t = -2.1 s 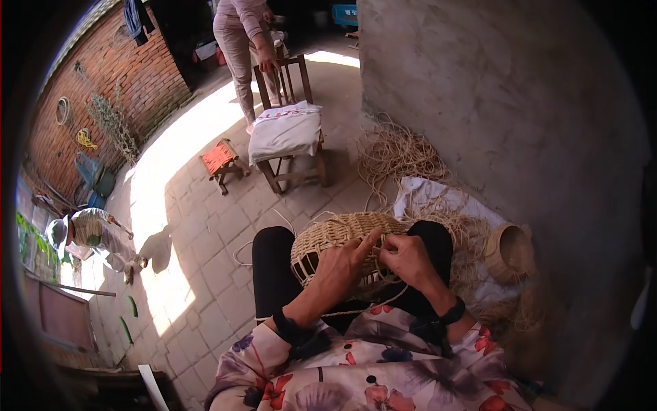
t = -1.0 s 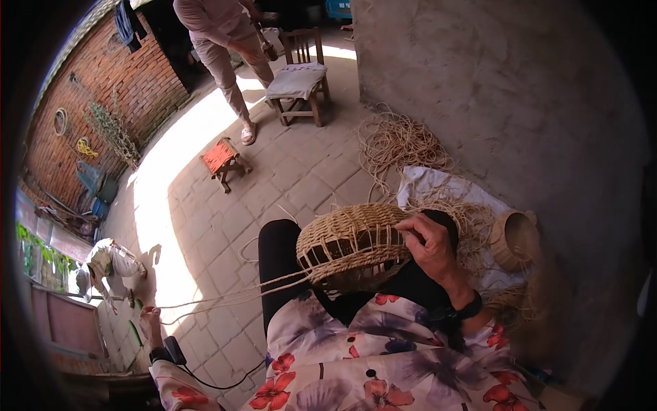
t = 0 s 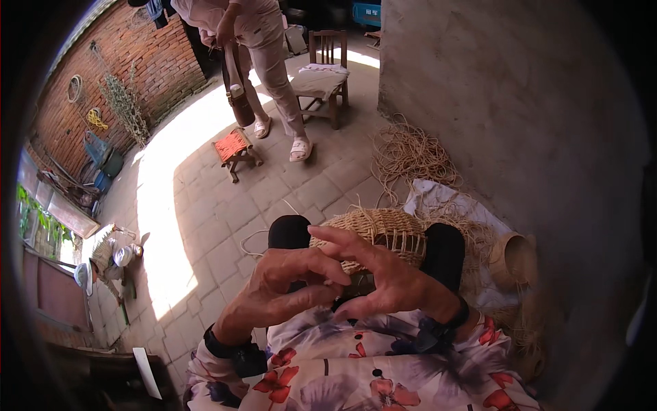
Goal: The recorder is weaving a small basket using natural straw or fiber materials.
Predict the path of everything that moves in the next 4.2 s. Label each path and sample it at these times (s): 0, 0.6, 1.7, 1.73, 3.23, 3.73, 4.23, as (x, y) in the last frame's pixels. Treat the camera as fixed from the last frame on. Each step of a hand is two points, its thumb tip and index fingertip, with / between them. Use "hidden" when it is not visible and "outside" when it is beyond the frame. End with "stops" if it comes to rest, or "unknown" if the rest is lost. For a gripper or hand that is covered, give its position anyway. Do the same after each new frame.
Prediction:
open-weave straw basket: (370, 238) (361, 240) (358, 247) (358, 247) (361, 250) (358, 246) (366, 247)
straw weaving cord: (341, 283) (363, 301) (348, 293) (347, 293) (283, 256) (249, 317) (316, 277)
left hand: (329, 293)/(337, 278) (345, 255)/(354, 230) (333, 263)/(338, 238) (334, 263)/(338, 236) (241, 246)/(237, 243) (178, 332)/(167, 318) (326, 280)/(324, 276)
right hand: (341, 291)/(326, 233) (379, 248)/(385, 251) (353, 252)/(356, 252) (351, 252)/(355, 252) (420, 225)/(416, 216) (422, 228)/(422, 221) (399, 260)/(386, 251)

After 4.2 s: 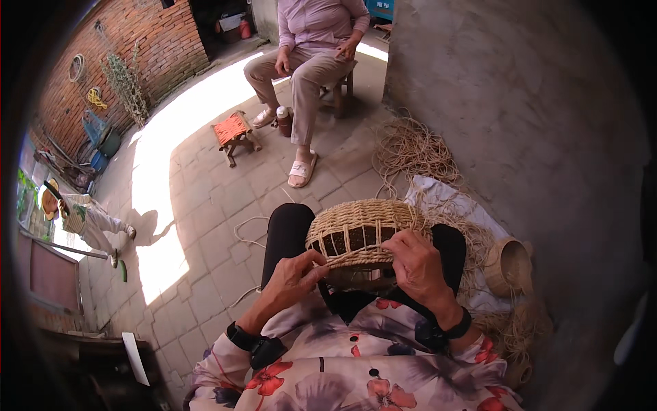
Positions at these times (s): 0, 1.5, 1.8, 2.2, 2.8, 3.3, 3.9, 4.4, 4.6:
open-weave straw basket: (368, 241) (357, 239) (358, 235) (365, 233) (347, 286) (375, 241) (369, 234) (378, 242) (380, 241)
straw weaving cord: (313, 269) (251, 297) (298, 246) (284, 232) (369, 298) (384, 289) (389, 298) (372, 296) (369, 292)
left hand: (324, 273)/(321, 268) (325, 254)/(322, 254) (298, 238)/(297, 231) (260, 232)/(272, 225) (376, 245)/(386, 235) (376, 234)/(382, 211) (393, 250)/(408, 224) (363, 234)/(369, 209) (342, 233)/(353, 202)
right hand: (401, 257)/(389, 247) (391, 227)/(384, 218) (419, 219)/(422, 209) (421, 218)/(423, 210) (383, 267)/(357, 176) (420, 243)/(422, 248) (411, 245)/(414, 251) (413, 230)/(419, 216) (375, 244)/(363, 235)

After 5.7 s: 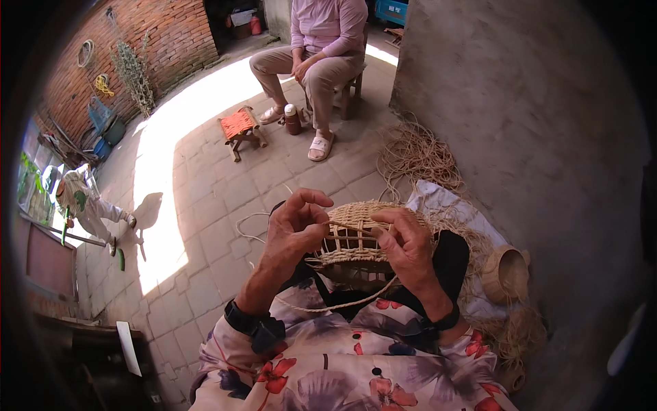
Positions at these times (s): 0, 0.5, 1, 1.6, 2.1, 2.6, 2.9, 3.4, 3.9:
straw weaving cord: (364, 299) (360, 304) (358, 301) (353, 309) (328, 226) (259, 221) (260, 215) (265, 249) (304, 236)
left hand: (325, 228)/(328, 204) (338, 240)/(349, 223) (349, 239)/(363, 217) (299, 226)/(300, 207) (285, 193)/(302, 194) (211, 196)/(205, 182) (191, 168)/(207, 166) (183, 241)/(187, 212) (309, 237)/(305, 236)
right hand: (376, 233)/(378, 219) (381, 242)/(384, 245) (366, 242)/(373, 242) (425, 224)/(427, 219) (439, 241)/(436, 241) (446, 241)/(442, 241) (442, 239)/(438, 239) (440, 242)/(435, 241) (423, 243)/(421, 238)

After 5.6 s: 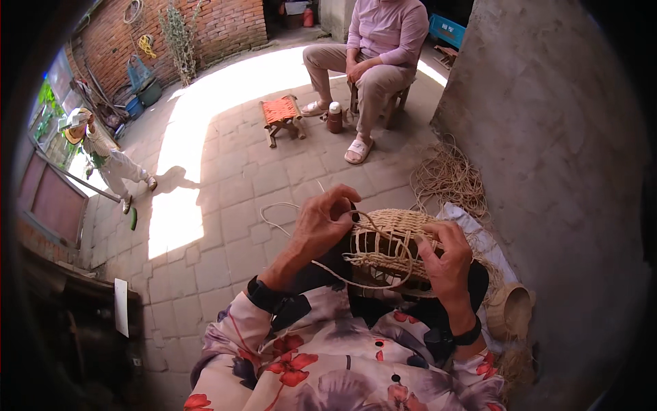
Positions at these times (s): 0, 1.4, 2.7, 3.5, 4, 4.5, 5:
straw weaving cord: (375, 286) (379, 309) (392, 313) (419, 308) (427, 306) stops
left hand: (351, 220)/(359, 205) (373, 248)/(379, 242) (380, 273)/(385, 269) (398, 263)/(418, 237) (405, 250)/(416, 232) (413, 247)/(424, 230) (415, 247)/(423, 232)
right hand: (416, 240)/(421, 236) (427, 247)/(429, 255) (448, 265)/(447, 271) (414, 258)/(417, 255) (480, 237)/(479, 238) (471, 252)/(473, 254) (472, 252)/(474, 256)

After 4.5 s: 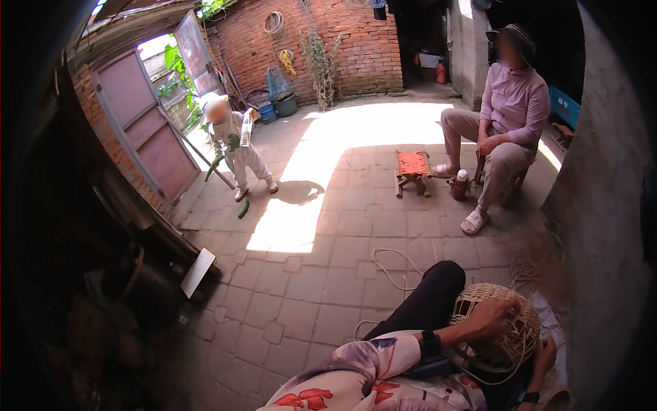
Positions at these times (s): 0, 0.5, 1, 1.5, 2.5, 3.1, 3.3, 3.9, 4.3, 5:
straw weaving cord: (488, 382) (486, 384) (486, 384) (486, 385) (485, 382) (366, 294) (411, 305) (410, 309) (410, 298) (479, 287)
left hand: (502, 320)/(515, 308) (503, 321)/(514, 310) (504, 321)/(514, 310) (503, 322)/(514, 310) (492, 308)/(502, 295) (294, 268)/(293, 259) (361, 271)/(364, 258) (464, 319)/(460, 316) (484, 318)/(481, 312) (448, 287)/(449, 288)
right hand: (542, 342)/(543, 345) (543, 343)/(543, 347) (543, 343)/(543, 346) (543, 344)/(543, 347) (542, 344)/(542, 348) (545, 346)/(546, 347) (545, 341)/(546, 337) (472, 331)/(478, 328) (516, 325)/(518, 328) (500, 312)/(527, 271)

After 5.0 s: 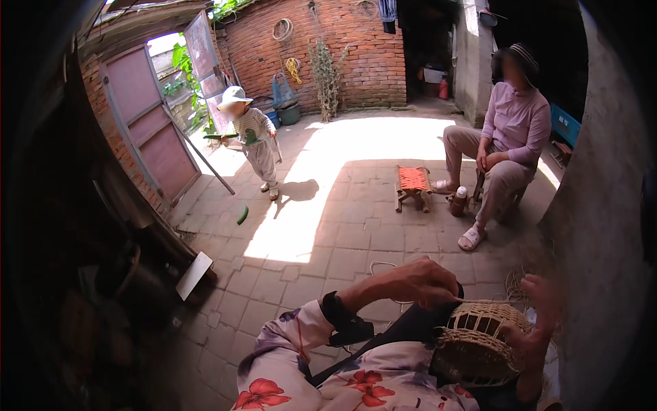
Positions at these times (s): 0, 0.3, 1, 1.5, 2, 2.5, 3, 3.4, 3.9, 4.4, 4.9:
straw weaving cord: (477, 301) (435, 342) (532, 320) (509, 341) (505, 354) (500, 312) (487, 328) (480, 325) (340, 316) (431, 327) (427, 321)
left hand: (449, 300)/(449, 301) (470, 327)/(473, 323) (454, 325)/(460, 321) (489, 326)/(496, 322) (499, 344)/(514, 327) (503, 301)/(511, 287) (478, 325)/(499, 308) (470, 315)/(485, 303) (269, 284)/(269, 279) (434, 334)/(447, 318) (430, 320)/(427, 319)
right hand: (499, 324)/(525, 286) (468, 326)/(459, 307) (563, 296)/(564, 297) (527, 338)/(529, 339) (516, 340)/(517, 344) (517, 317)/(508, 317) (506, 324)/(509, 326) (509, 318)/(513, 314) (541, 341)/(541, 340) (517, 345)/(514, 342) (502, 343)/(507, 340)

